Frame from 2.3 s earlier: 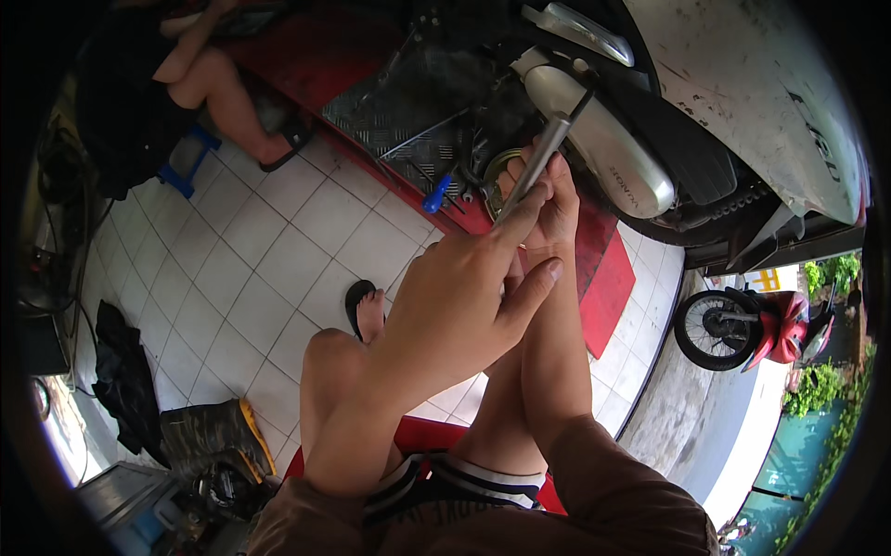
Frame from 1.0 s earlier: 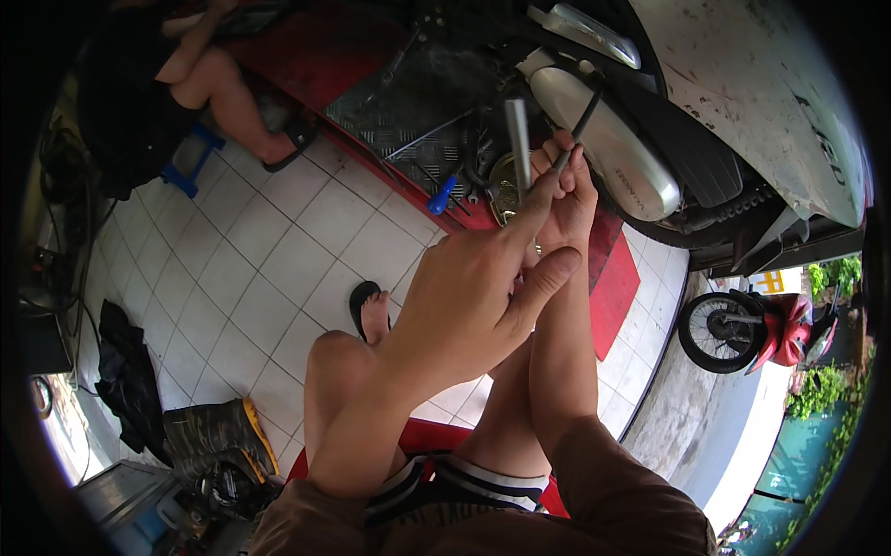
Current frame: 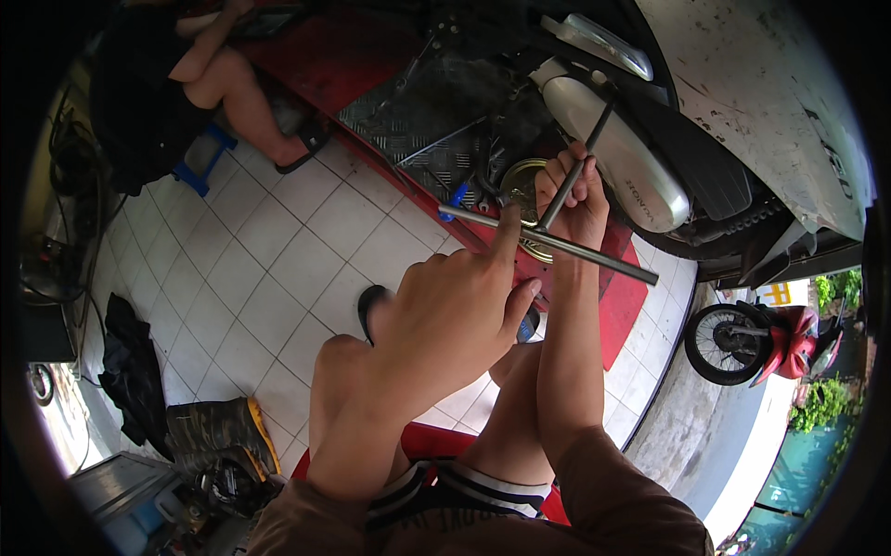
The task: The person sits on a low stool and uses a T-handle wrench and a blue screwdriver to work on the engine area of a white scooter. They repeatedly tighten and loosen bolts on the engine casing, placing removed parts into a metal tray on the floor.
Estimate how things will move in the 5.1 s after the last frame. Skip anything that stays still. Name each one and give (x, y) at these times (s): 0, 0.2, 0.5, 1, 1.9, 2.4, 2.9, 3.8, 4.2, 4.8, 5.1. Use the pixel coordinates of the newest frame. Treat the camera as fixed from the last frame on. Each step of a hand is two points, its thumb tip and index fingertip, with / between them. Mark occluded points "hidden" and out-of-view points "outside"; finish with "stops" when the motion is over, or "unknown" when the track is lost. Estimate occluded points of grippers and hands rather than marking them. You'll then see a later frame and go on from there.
steel T-handle wrench: (562, 195) (558, 190) (558, 191) (559, 221) (576, 293) (609, 289) (605, 287) (598, 230) (598, 247) (587, 232) (588, 241)
left hand: (524, 285)/(507, 216) (556, 328)/(551, 252) (538, 324)/(523, 248) (456, 233)/(440, 235) (566, 132)/(553, 143) (593, 316)/(572, 320) (560, 361)/(542, 343) (600, 258)/(563, 283) (576, 283)/(615, 295) (581, 349)/(554, 264) (588, 351)/(583, 273)
right hand: (602, 157)/(584, 155) (597, 156)/(580, 153) (597, 157)/(578, 150) (566, 198)/(549, 218) (572, 298)/(570, 307) (608, 290)/(599, 311) (629, 256)/(606, 279) (631, 207)/(604, 212) (612, 261)/(581, 263) (612, 221)/(588, 219) (616, 225)/(592, 231)

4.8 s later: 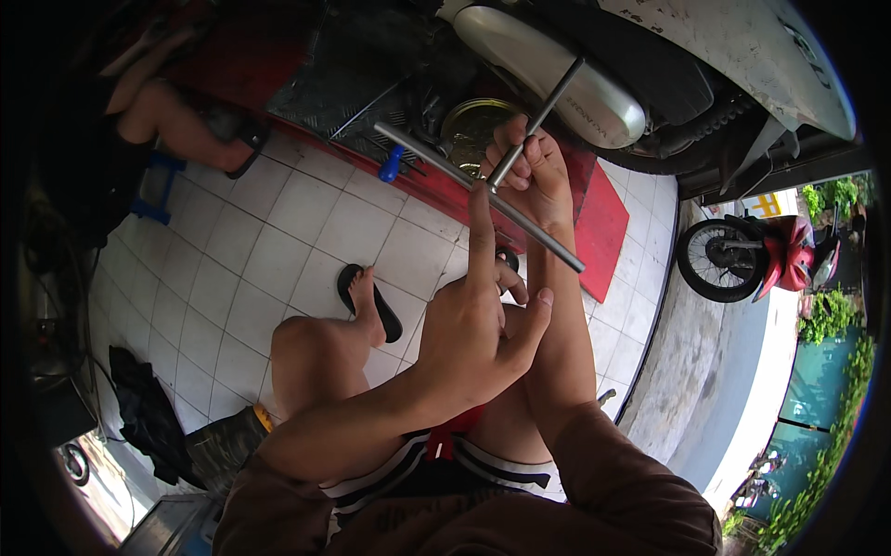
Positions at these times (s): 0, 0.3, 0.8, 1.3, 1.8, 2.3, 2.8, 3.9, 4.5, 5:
steel T-handle wrench: (512, 156) (516, 166) (555, 183) (540, 178) (543, 178) (554, 186) (557, 183) (568, 182) (505, 229) (460, 211)
left hand: (532, 290)/(477, 199) (542, 291)/(514, 203) (550, 324)/(542, 246) (540, 299)/(503, 216) (546, 297)/(509, 211) (562, 334)/(533, 248) (524, 273)/(478, 202) (541, 287)/(561, 224) (491, 234)/(510, 257) (495, 237)/(498, 267)
right hand: (541, 139)/(515, 142) (549, 143)/(524, 155) (585, 150)/(561, 158) (572, 141)/(548, 150) (579, 140)/(552, 145) (585, 137)/(559, 138) (591, 140)/(563, 144) (595, 140)/(568, 152) (590, 95)/(602, 82) (593, 56)/(602, 61)

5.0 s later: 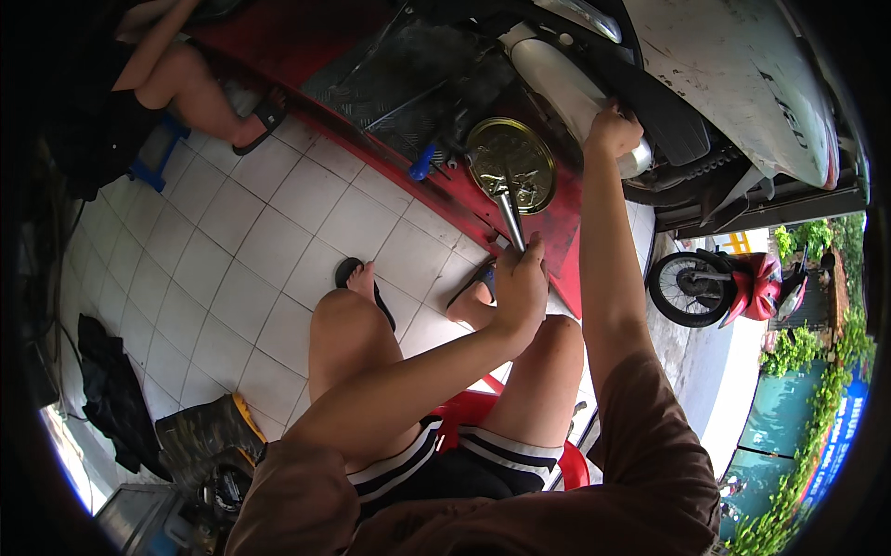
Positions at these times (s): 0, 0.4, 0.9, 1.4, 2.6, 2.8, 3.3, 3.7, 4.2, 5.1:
steel T-handle wrench: (508, 211) (519, 205) (521, 203) (551, 265) (428, 253) (393, 280) (144, 393) (189, 336) (278, 251) (241, 454)
left hand: (535, 237)/(536, 262) (543, 234)/(548, 259) (537, 231)/(536, 262) (546, 249)/(518, 269) (379, 255)/(363, 245) (311, 300)/(285, 298) (135, 384)/(131, 418) (171, 257)/(185, 318) (242, 254)/(254, 284) (233, 465)/(238, 472)
right hand: (616, 100)/(621, 105) (616, 109)/(621, 110) (550, 194)/(543, 190) (628, 292)/(607, 280) (531, 288)/(528, 250) (619, 278)/(606, 250) (666, 299)/(656, 309) (631, 397)/(629, 407) (702, 298)/(693, 303) unknown

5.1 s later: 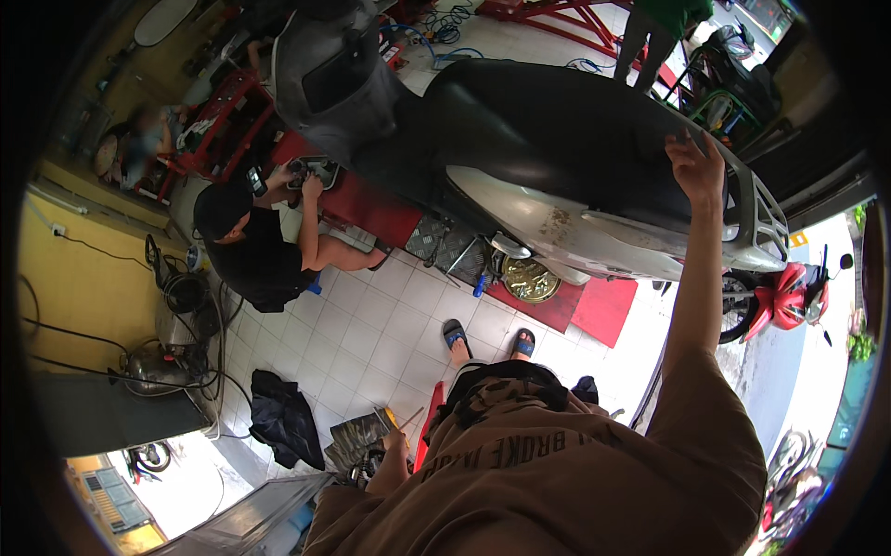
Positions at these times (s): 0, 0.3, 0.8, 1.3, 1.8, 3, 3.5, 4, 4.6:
steel T-handle wrench: (404, 424) (393, 403) (393, 388) (478, 338) (581, 313) (583, 346) (534, 342) (531, 343) (529, 405)
red plastic stool: (430, 420) (430, 420) (430, 420) (430, 420) (430, 420) (519, 422) (507, 443) (499, 408) (500, 401)
left hand: (400, 428)/(400, 432) (390, 406)/(399, 412) (395, 394)/(397, 403) (470, 343)/(465, 348) (372, 203)/(342, 178) (515, 379)/(511, 383) (517, 411)/(512, 413) (526, 377)/(519, 378) (518, 398)/(512, 397)
right hand: (702, 132)/(682, 125) (712, 133)/(684, 121) (499, 359)/(502, 360) (478, 352)/(489, 351) (580, 324)/(584, 331) (587, 346)/(578, 347) (550, 356)/(545, 346) (541, 362)/(533, 350) (549, 406)/(537, 381)

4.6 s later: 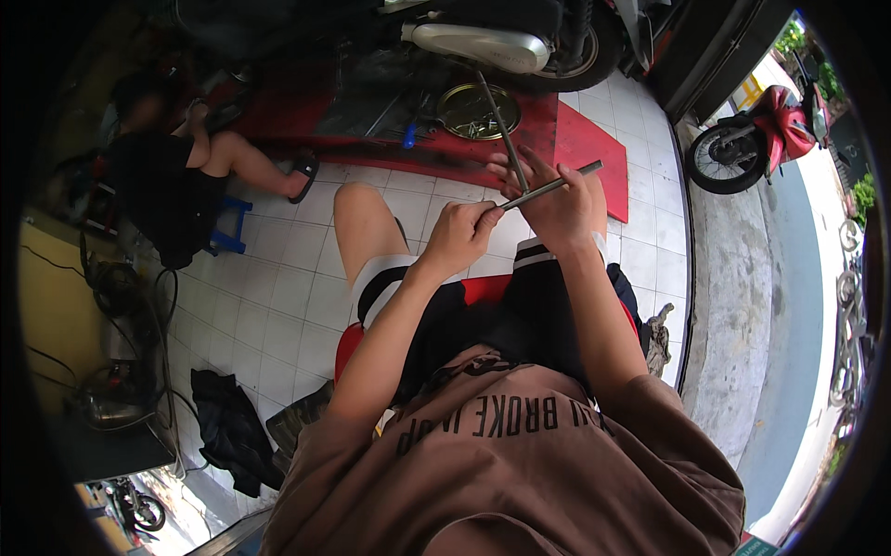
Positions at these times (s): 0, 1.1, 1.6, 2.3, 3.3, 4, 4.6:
steel T-handle wrench: (518, 170) (494, 176) (487, 174) (523, 168) (527, 140) stops
blue-handled screwdriver: (414, 125) (414, 125) (414, 125) (414, 125) (414, 125) (414, 124) (447, 137)
left hand: (497, 210)/(486, 224) (482, 212)/(474, 216) (458, 207)/(463, 203) (452, 164)/(447, 160) (441, 167)/(431, 165) (409, 155)/(393, 149) (453, 165)/(449, 175)
right hand: (563, 162)/(516, 142) (486, 157)/(483, 162) (480, 171)/(477, 175) (514, 170)/(515, 175) (497, 144)/(501, 139) (514, 123)/(516, 124) (473, 136)/(488, 162)

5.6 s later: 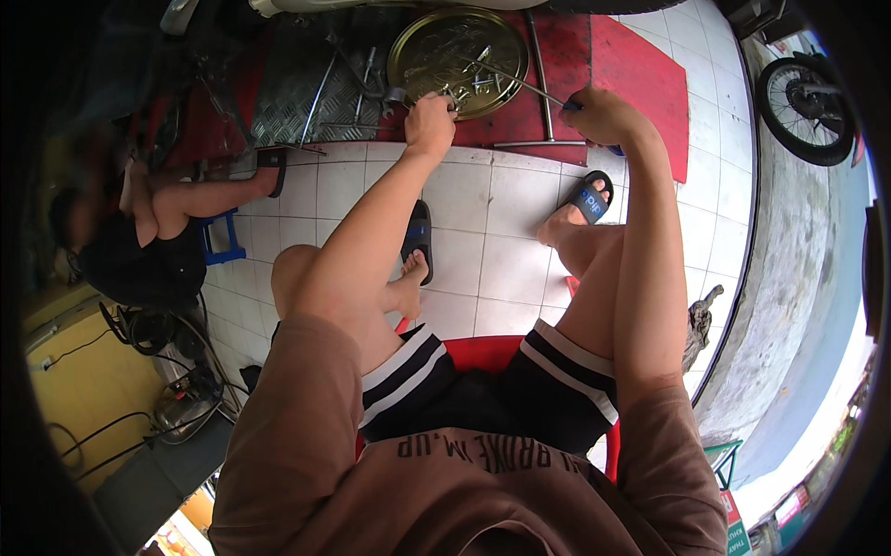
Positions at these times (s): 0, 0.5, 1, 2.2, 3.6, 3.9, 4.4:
blue-handled screwdriver: (557, 100) (477, 74) (457, 67) (464, 70) (398, 138) (406, 148) (456, 178)
small metal screw: hidden (359, 63) (313, 73) (320, 69) hidden hidden hidden
left hand: (453, 114)/(449, 110) (368, 83)/(369, 79) (304, 82)/(312, 66) (313, 72)/(322, 64) (260, 75)/(261, 61) (288, 67)/(287, 51) (384, 33)/(381, 20)
right hand: (567, 118)/(579, 124) (526, 99)/(532, 86) (503, 83)/(521, 88) (506, 91)/(519, 88) (421, 179)/(423, 184) (434, 205)/(431, 211) (471, 240)/(466, 240)

